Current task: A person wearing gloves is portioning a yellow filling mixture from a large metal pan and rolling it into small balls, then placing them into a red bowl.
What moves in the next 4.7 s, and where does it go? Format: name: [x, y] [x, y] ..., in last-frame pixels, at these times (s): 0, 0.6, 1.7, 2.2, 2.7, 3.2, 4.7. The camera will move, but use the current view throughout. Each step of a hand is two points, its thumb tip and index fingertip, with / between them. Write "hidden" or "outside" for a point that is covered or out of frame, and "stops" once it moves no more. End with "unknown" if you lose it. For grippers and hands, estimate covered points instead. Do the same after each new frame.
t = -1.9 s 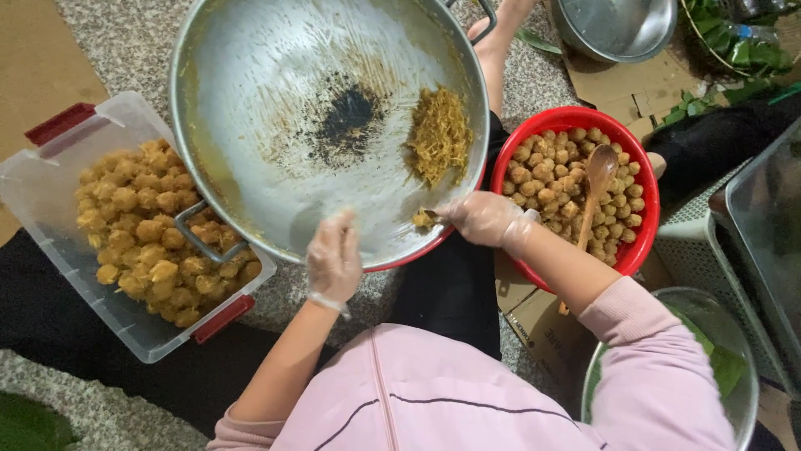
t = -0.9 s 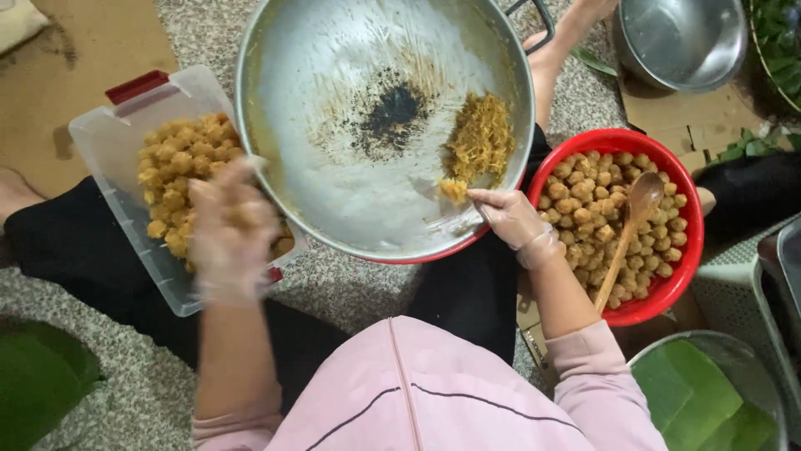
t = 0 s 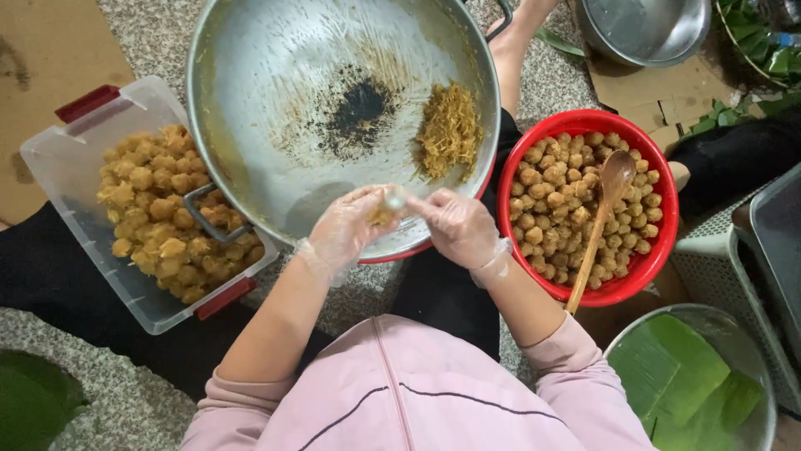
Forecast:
small metal spoon: [400, 202] [427, 191] [428, 180] [442, 176] [447, 179] [448, 177] [442, 174]
yellow filling ball: [383, 214] [406, 189] [397, 196] [363, 212] [371, 204] hidden hidden
left hand: [378, 192]/[388, 185] [410, 201]/[413, 173] [396, 193]/[392, 176] [371, 189]/[377, 171] [359, 184]/[364, 174] [373, 186]/[382, 198] [364, 177]/[372, 205]
right hand: [433, 205]/[400, 195] [459, 206]/[441, 190] [447, 193]/[445, 188] [458, 194]/[456, 190] [461, 197]/[462, 198] [462, 195]/[461, 191] [458, 189]/[456, 180]

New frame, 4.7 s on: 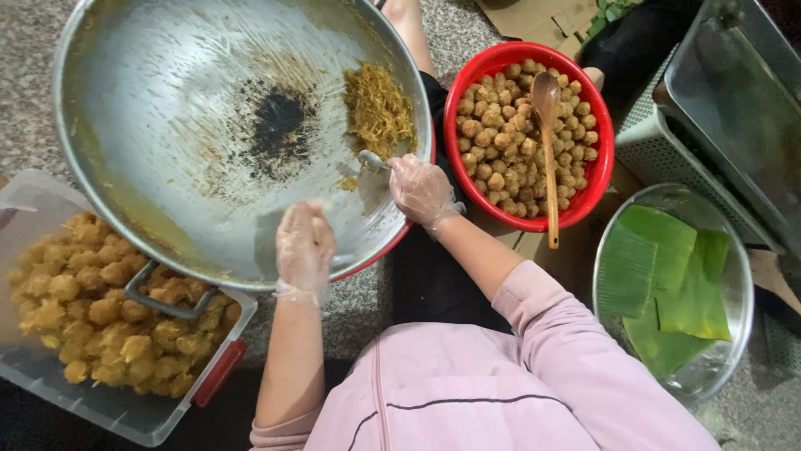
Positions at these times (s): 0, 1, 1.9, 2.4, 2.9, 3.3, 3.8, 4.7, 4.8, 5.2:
small metal spoon: [374, 162] [392, 141] [385, 177] [365, 199] [356, 178] [361, 236] [331, 223] [328, 193] [346, 172] [364, 164]
yellow filling ball: hidden hidden [372, 180] [350, 206] [340, 184] [342, 244] [324, 238] [278, 244] stops
left hand: [295, 196]/[315, 221] [257, 211]/[263, 198] [48, 345]/[25, 335] [92, 320]/[35, 314] [246, 261]/[242, 242] [258, 234]/[262, 217] [308, 206]/[321, 212] [270, 217]/[255, 202] [254, 214]/[256, 203] [259, 218]/[244, 205]
right hand: [396, 170]/[390, 162] [413, 157]/[412, 155] [399, 182]/[403, 179] [387, 197]/[387, 200] [379, 190]/[363, 182] [377, 228]/[367, 233] [366, 235]/[332, 224] [355, 194]/[351, 192] [371, 179]/[368, 179] [391, 170]/[388, 170]

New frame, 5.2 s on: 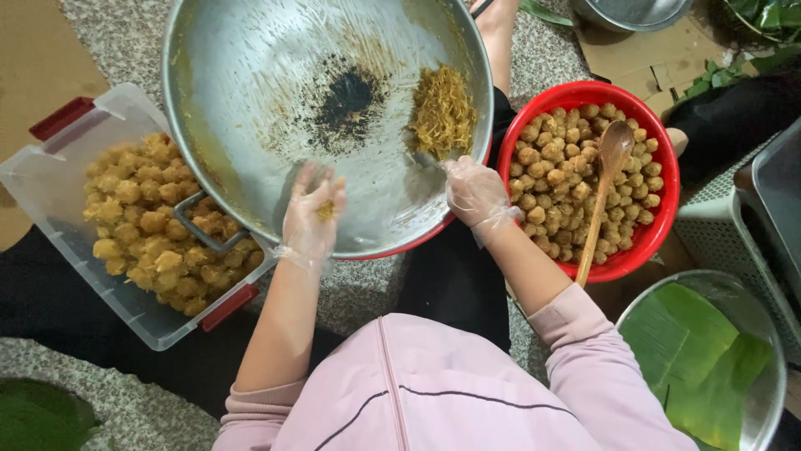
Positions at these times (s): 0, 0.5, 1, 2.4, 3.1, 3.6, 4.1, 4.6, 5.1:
small metal spoon: [431, 162] [434, 157] [432, 158] hidden [442, 141] [431, 156] [430, 208] [393, 202] [429, 160]
yellow filling ball: [327, 210] [334, 187] [329, 205] [325, 201] hidden hidden hidden hidden hidden
yellow filling ball: hidden hidden hidden hidden hidden hidden [414, 211] [377, 198] [377, 191]
left hand: [324, 182]/[314, 166] [320, 176]/[323, 169] [324, 179]/[331, 187] [306, 175]/[327, 183] [195, 211]/[167, 192] [91, 227]/[61, 215] [272, 217]/[252, 177] [354, 173]/[385, 183] [366, 182]/[378, 178]
right hand: [454, 175]/[451, 174] [454, 171]/[452, 171] [454, 172]/[453, 171] [417, 180]/[415, 187] [465, 166]/[460, 146] [448, 168]/[438, 148] [450, 206]/[434, 205] [428, 206]/[393, 192] [457, 185]/[438, 165]

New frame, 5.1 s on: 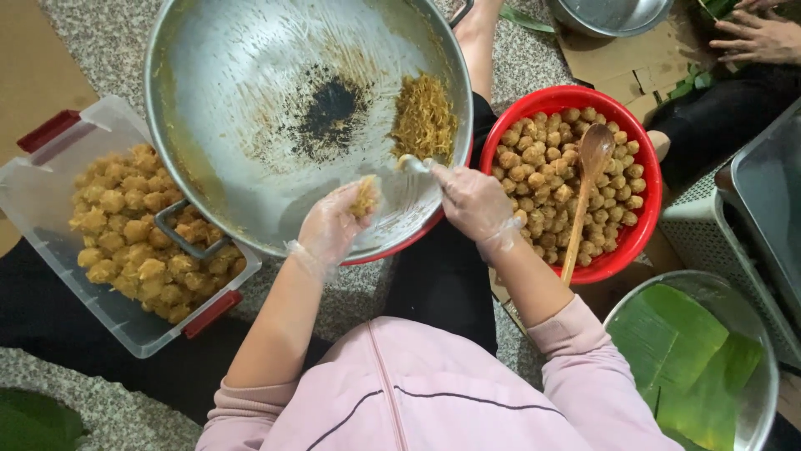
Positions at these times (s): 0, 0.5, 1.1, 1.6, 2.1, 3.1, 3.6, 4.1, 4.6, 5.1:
small metal spoon: [417, 165] [405, 174] [429, 137] [429, 134] [428, 134] [393, 180] [412, 154] [413, 167] [414, 180] [405, 179]
yellow filling ball: [365, 197] [383, 188] [369, 199] [354, 200] hidden hidden [327, 218] [236, 238] [102, 269] [87, 257]
yellow filling ball: hidden hidden hidden hidden hidden hidden hidden hidden [406, 176] [387, 175]
left hand: [355, 187]/[367, 184] [374, 173]/[390, 170] [373, 179]/[382, 168] [364, 173]/[353, 156] [333, 161]/[343, 165] [341, 191]/[350, 183] [332, 188]/[330, 172] [197, 212]/[198, 198] [52, 272]/[96, 238] [39, 248]/[67, 235]
right hand: [445, 189]/[426, 170] [435, 185]/[424, 178] [446, 150]/[449, 151] [448, 148]/[450, 151] [448, 148]/[449, 150] [421, 182]/[419, 183] [434, 168]/[431, 163] [446, 169]/[433, 145] [433, 187]/[436, 183] [428, 187]/[413, 178]

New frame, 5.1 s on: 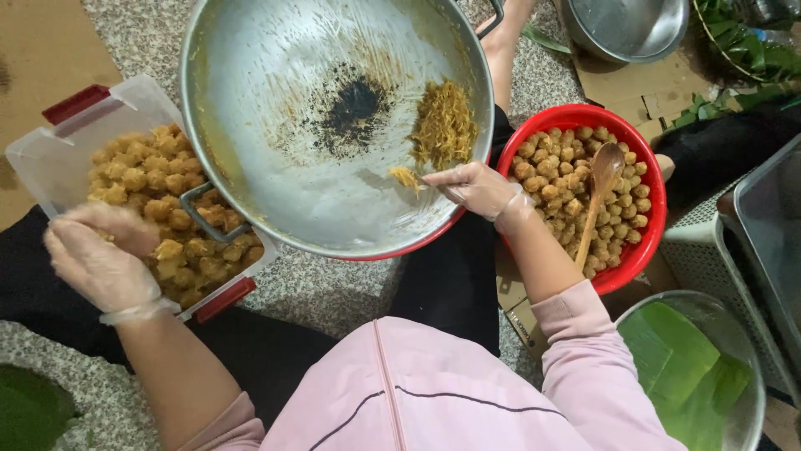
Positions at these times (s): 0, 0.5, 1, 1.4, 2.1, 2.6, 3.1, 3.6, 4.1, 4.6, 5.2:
small metal spoon: [422, 182] [430, 183] [403, 196] [398, 202] [389, 191] [409, 185] [428, 167] [430, 162] [433, 158] [432, 195] [382, 207]
yellow filling ball: [404, 177] [415, 176] [385, 191] [386, 210] [372, 198] [331, 195] [335, 206] [334, 202] [338, 205] [340, 204] [362, 218]
left hand: [60, 223]/[87, 213] [57, 157]/[21, 141] [332, 164]/[356, 158] [387, 181]/[398, 188] [361, 170]/[384, 171] [323, 167]/[330, 159] [329, 179]/[334, 163] [323, 179]/[330, 176] [327, 180]/[339, 176] [334, 179]/[340, 175] [367, 193]/[374, 193]
right hand: [444, 191]/[429, 181] [451, 197]/[437, 185] [432, 211]/[411, 198] [431, 209]/[403, 197] [422, 202]/[406, 189] [427, 204]/[421, 197] [452, 177]/[452, 175] [456, 175]/[448, 168] [456, 170]/[453, 172] [456, 196]/[448, 197] [416, 215]/[389, 204]

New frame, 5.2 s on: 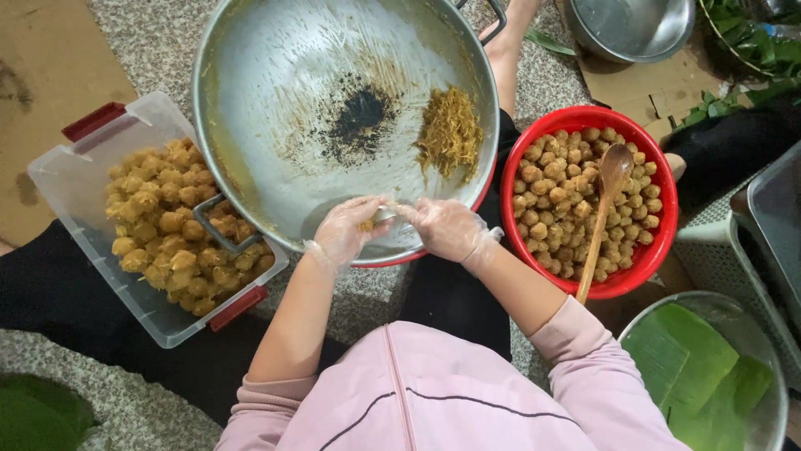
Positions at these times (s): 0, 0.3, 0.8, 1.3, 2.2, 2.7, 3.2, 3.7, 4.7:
small metal spoon: [388, 213] [409, 190] [446, 167] [444, 163] [437, 182] [433, 192] [401, 210] [417, 201] [473, 148]
yellow filling ball: [368, 224] [358, 220] [349, 213] [343, 200] hidden hidden hidden hidden hidden
yellow filling ball: hidden hidden hidden hidden hidden [419, 194] [386, 209] [390, 199] [438, 176]
left hand: [373, 199]/[380, 199] [366, 198]/[368, 192] [321, 180]/[355, 185] [314, 180]/[338, 179] [128, 210]/[98, 187] [124, 213]/[102, 190] [369, 180]/[403, 192] [383, 184]/[398, 182] [428, 158]/[450, 159]
right hand: [421, 220]/[395, 209] [443, 212]/[420, 197] [465, 181]/[461, 181] [463, 177]/[451, 168] [454, 173]/[454, 148] [454, 198]/[443, 190] [434, 221]/[407, 213] [449, 212]/[434, 199] [490, 170]/[489, 163]

